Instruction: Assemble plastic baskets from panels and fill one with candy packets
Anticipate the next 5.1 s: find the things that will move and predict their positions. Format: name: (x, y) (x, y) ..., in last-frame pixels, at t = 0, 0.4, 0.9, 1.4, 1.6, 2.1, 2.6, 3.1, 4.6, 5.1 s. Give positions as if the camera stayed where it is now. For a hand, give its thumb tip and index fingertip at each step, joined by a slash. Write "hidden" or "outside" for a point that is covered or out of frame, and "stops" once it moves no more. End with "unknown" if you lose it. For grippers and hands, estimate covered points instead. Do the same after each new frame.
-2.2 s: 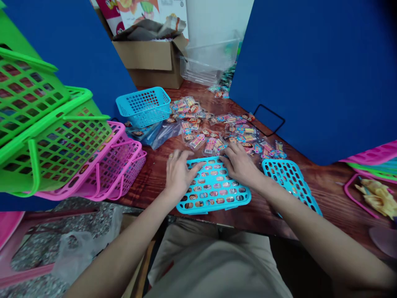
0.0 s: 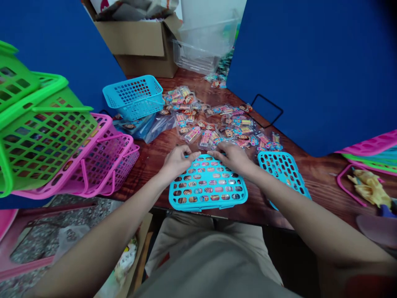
light blue lidded basket filled with candy: (208, 184) (208, 184) (208, 185) (209, 188) (207, 187) (206, 185) (204, 172) (205, 168) (202, 168) (201, 167)
left hand: (200, 153)/(190, 159) (204, 154)/(192, 158) (203, 155)/(192, 157) (195, 204)/(199, 184) (193, 218)/(199, 192) (192, 209)/(199, 192) (193, 174)/(194, 161) (193, 163)/(192, 155) (192, 161)/(190, 156) (192, 160)/(191, 155)
right hand: (209, 152)/(217, 156) (217, 152)/(222, 156) (224, 215)/(214, 180) (222, 212)/(214, 188) (221, 215)/(214, 189) (220, 209)/(211, 191) (217, 178)/(214, 160) (223, 167)/(217, 156) (203, 164)/(206, 153) (202, 161)/(204, 151)

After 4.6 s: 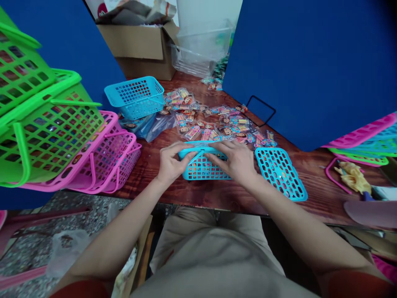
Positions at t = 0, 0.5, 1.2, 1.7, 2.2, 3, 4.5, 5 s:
light blue lidded basket filled with candy: (206, 161) (205, 160) (203, 160) (204, 158) (212, 170) (214, 177) (219, 201) (217, 202)
left hand: (197, 153)/(195, 150) (197, 152)/(195, 149) (197, 162)/(194, 145) (196, 157)/(193, 148) (199, 193)/(196, 178) (202, 153)/(193, 151) (201, 210)/(197, 206) (202, 210)/(199, 204)
right hand: (207, 156)/(209, 147) (206, 154)/(207, 145) (199, 161)/(204, 145) (200, 160)/(204, 145) (229, 160)/(222, 155) (231, 150)/(229, 155) (255, 214)/(248, 209) (256, 217)/(241, 209)

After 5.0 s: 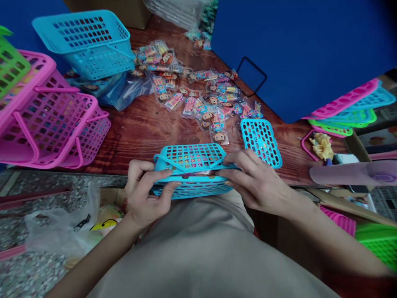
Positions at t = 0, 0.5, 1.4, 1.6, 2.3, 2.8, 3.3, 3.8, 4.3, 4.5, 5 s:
light blue lidded basket filled with candy: (192, 171) (192, 171) (192, 167) (192, 167) (194, 163) (194, 165) (192, 138) stops
left hand: (176, 179)/(172, 173) (177, 178)/(171, 173) (180, 177)/(173, 173) (179, 176)/(174, 173) (181, 175)/(175, 173) (180, 171)/(174, 169) (176, 111)/(171, 116) (177, 113)/(180, 115) (178, 114)/(182, 117) (179, 114)/(183, 116) (183, 162)/(189, 136)
right hand: (231, 182)/(217, 176) (223, 186)/(220, 179) (218, 182)/(213, 175) (217, 181)/(212, 174) (220, 169)/(218, 166) (219, 167)/(217, 165) (198, 107)/(202, 113) (198, 107)/(199, 113) (192, 143)/(188, 123) (192, 145)/(188, 124) (194, 143)/(191, 125)

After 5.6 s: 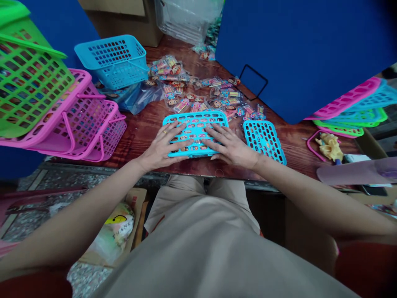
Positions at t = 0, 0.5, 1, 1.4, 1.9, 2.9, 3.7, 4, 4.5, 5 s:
light blue lidded basket filled with candy: (195, 136) (195, 135) (195, 134) (195, 133) (193, 133) (197, 140) (197, 154) stops
left hand: (184, 158)/(191, 143) (184, 158)/(191, 143) (184, 156)/(191, 142) (183, 156)/(193, 140) (188, 144)/(191, 134) (177, 117)/(174, 119) (187, 165)/(179, 162) stops
right hand: (212, 158)/(201, 142) (212, 153)/(202, 141) (221, 155)/(210, 138) (219, 156)/(212, 136) (203, 131)/(200, 117) (201, 113)/(206, 117) (214, 163)/(212, 150) (214, 163)/(211, 155) (215, 162)/(213, 158) (214, 160)/(214, 153)

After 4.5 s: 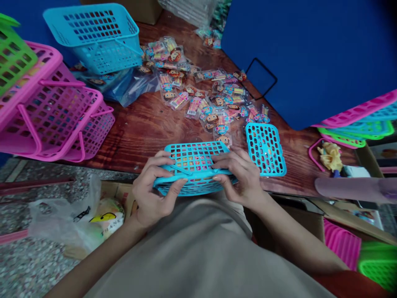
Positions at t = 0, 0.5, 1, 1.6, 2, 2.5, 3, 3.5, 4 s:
light blue lidded basket filled with candy: (195, 169) (197, 168) (196, 169) (196, 144) stops
left hand: (183, 179)/(173, 179) (183, 177)/(172, 176) (183, 174)/(173, 174) (186, 114)/(173, 118) (182, 116)/(175, 108) (187, 117)/(192, 111) (189, 117)/(191, 117) (183, 178)/(193, 161) (181, 169)/(193, 162)
right hand: (215, 176)/(214, 172) (215, 176)/(216, 167) (214, 172)/(216, 168) (202, 114)/(211, 124) (201, 117)/(201, 116) (197, 123)/(197, 120) (217, 171)/(205, 162) (222, 168)/(204, 161) (221, 172)/(203, 162)

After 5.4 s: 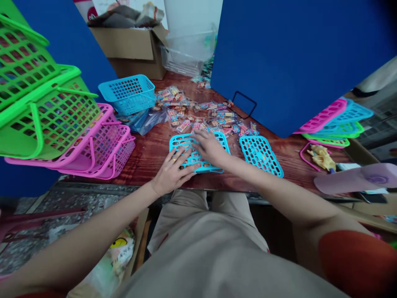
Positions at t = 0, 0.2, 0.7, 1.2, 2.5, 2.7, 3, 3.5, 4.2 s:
light blue lidded basket filled with candy: (199, 152) (200, 153) (199, 155) (200, 155) (198, 170) (197, 171) (194, 171) stops
left hand: (191, 175)/(200, 167) (193, 175)/(199, 167) (178, 142)/(172, 142) (177, 142)/(173, 144) (189, 192)/(177, 168) (188, 189)/(178, 166) (187, 186)/(177, 165) (187, 183)/(177, 163) (185, 180)/(176, 164)
right hand: (194, 142)/(190, 135) (206, 132)/(203, 123) (215, 136)/(214, 130) (191, 133)/(194, 135) (188, 181)/(183, 178) (186, 179)/(174, 174) (184, 177)/(173, 173) (181, 181)/(180, 177) (182, 174)/(183, 172)

